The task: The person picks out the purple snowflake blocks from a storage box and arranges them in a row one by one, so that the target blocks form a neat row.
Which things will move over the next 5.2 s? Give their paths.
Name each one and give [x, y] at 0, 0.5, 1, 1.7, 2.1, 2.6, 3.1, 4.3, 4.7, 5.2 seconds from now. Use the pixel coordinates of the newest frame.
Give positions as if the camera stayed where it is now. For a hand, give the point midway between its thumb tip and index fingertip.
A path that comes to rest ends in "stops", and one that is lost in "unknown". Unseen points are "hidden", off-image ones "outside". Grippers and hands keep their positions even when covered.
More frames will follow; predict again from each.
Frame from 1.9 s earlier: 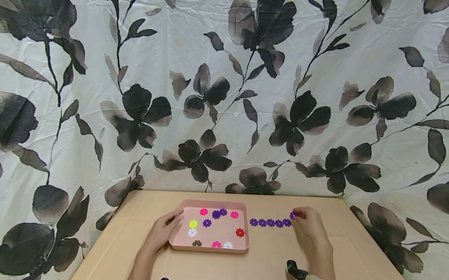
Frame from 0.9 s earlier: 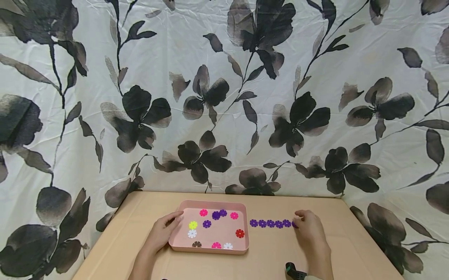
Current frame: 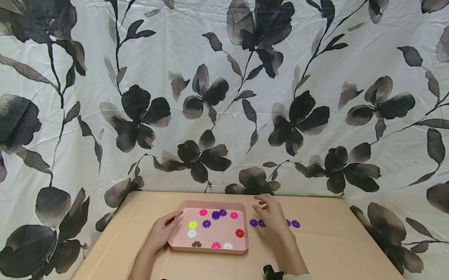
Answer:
purple snowflake block: [223, 212] [223, 212] [222, 212] [224, 221] [222, 223] [223, 226] [251, 212] [304, 219] [304, 223] [302, 223]
right hand: [252, 203] [231, 212] [218, 214] [222, 222] [221, 225] [220, 230] [249, 213] [305, 221] [306, 224] [305, 220]

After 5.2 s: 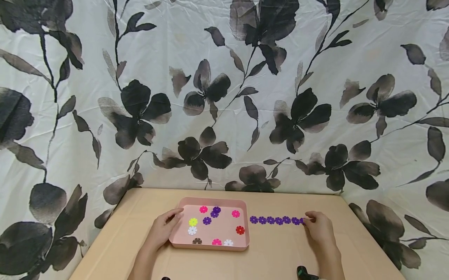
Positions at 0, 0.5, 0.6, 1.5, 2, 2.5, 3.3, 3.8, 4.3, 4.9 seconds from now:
purple snowflake block: [207, 220] [207, 220] [207, 220] [207, 220] [206, 221] [208, 225] [224, 214] [259, 194] [284, 195] [302, 204]
right hand: [305, 218] [284, 200] [277, 199] [209, 212] [203, 222] [205, 228] [221, 218] [257, 197] [284, 196] [304, 205]

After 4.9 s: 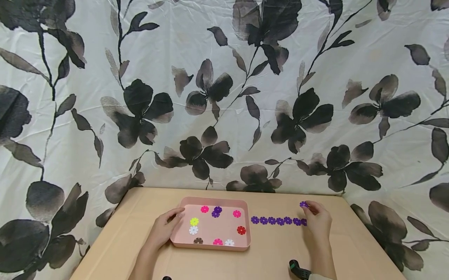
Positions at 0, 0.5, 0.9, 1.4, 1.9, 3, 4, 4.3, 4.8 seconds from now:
purple snowflake block: [304, 205] [311, 211] [313, 216] [313, 219] stops
right hand: [305, 205] [313, 212] [316, 217] [315, 220] [317, 217] [252, 196] [216, 212] [215, 215] [217, 218]

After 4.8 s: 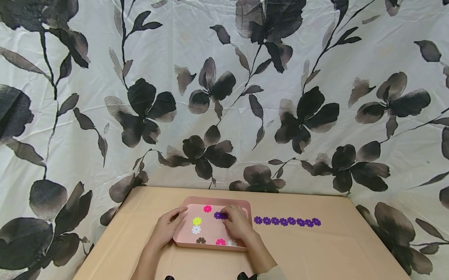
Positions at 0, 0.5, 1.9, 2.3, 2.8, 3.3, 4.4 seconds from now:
purple snowflake block: [224, 216] [224, 219] [247, 203] [262, 198] [282, 196] [305, 205] [327, 223]
right hand: [220, 217] [221, 220] [246, 205] [261, 199] [283, 197] [306, 204] [330, 224]

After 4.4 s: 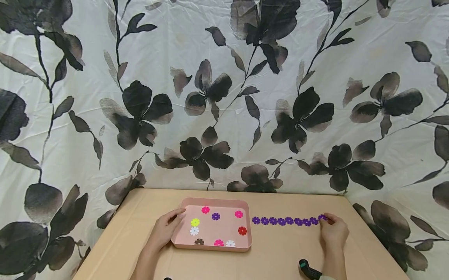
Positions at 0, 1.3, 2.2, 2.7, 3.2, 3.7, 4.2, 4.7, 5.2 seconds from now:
purple snowflake block: [216, 216] [216, 216] [216, 216] [216, 216] [216, 216] [216, 216] [218, 220] [217, 224] [217, 226]
right hand: [325, 218] [301, 199] [256, 194] [238, 198] [221, 206] [212, 219] [214, 221] [214, 228] [214, 228]

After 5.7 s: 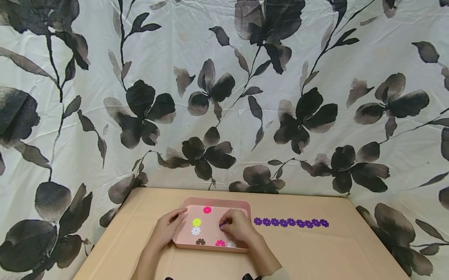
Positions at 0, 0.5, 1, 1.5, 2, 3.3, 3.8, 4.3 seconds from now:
purple snowflake block: [222, 226] [239, 209] [261, 202] [283, 196] [305, 198] [331, 217] [332, 219] hidden
right hand: [219, 227] [237, 210] [260, 202] [283, 197] [306, 199] [335, 217] [336, 220] unknown

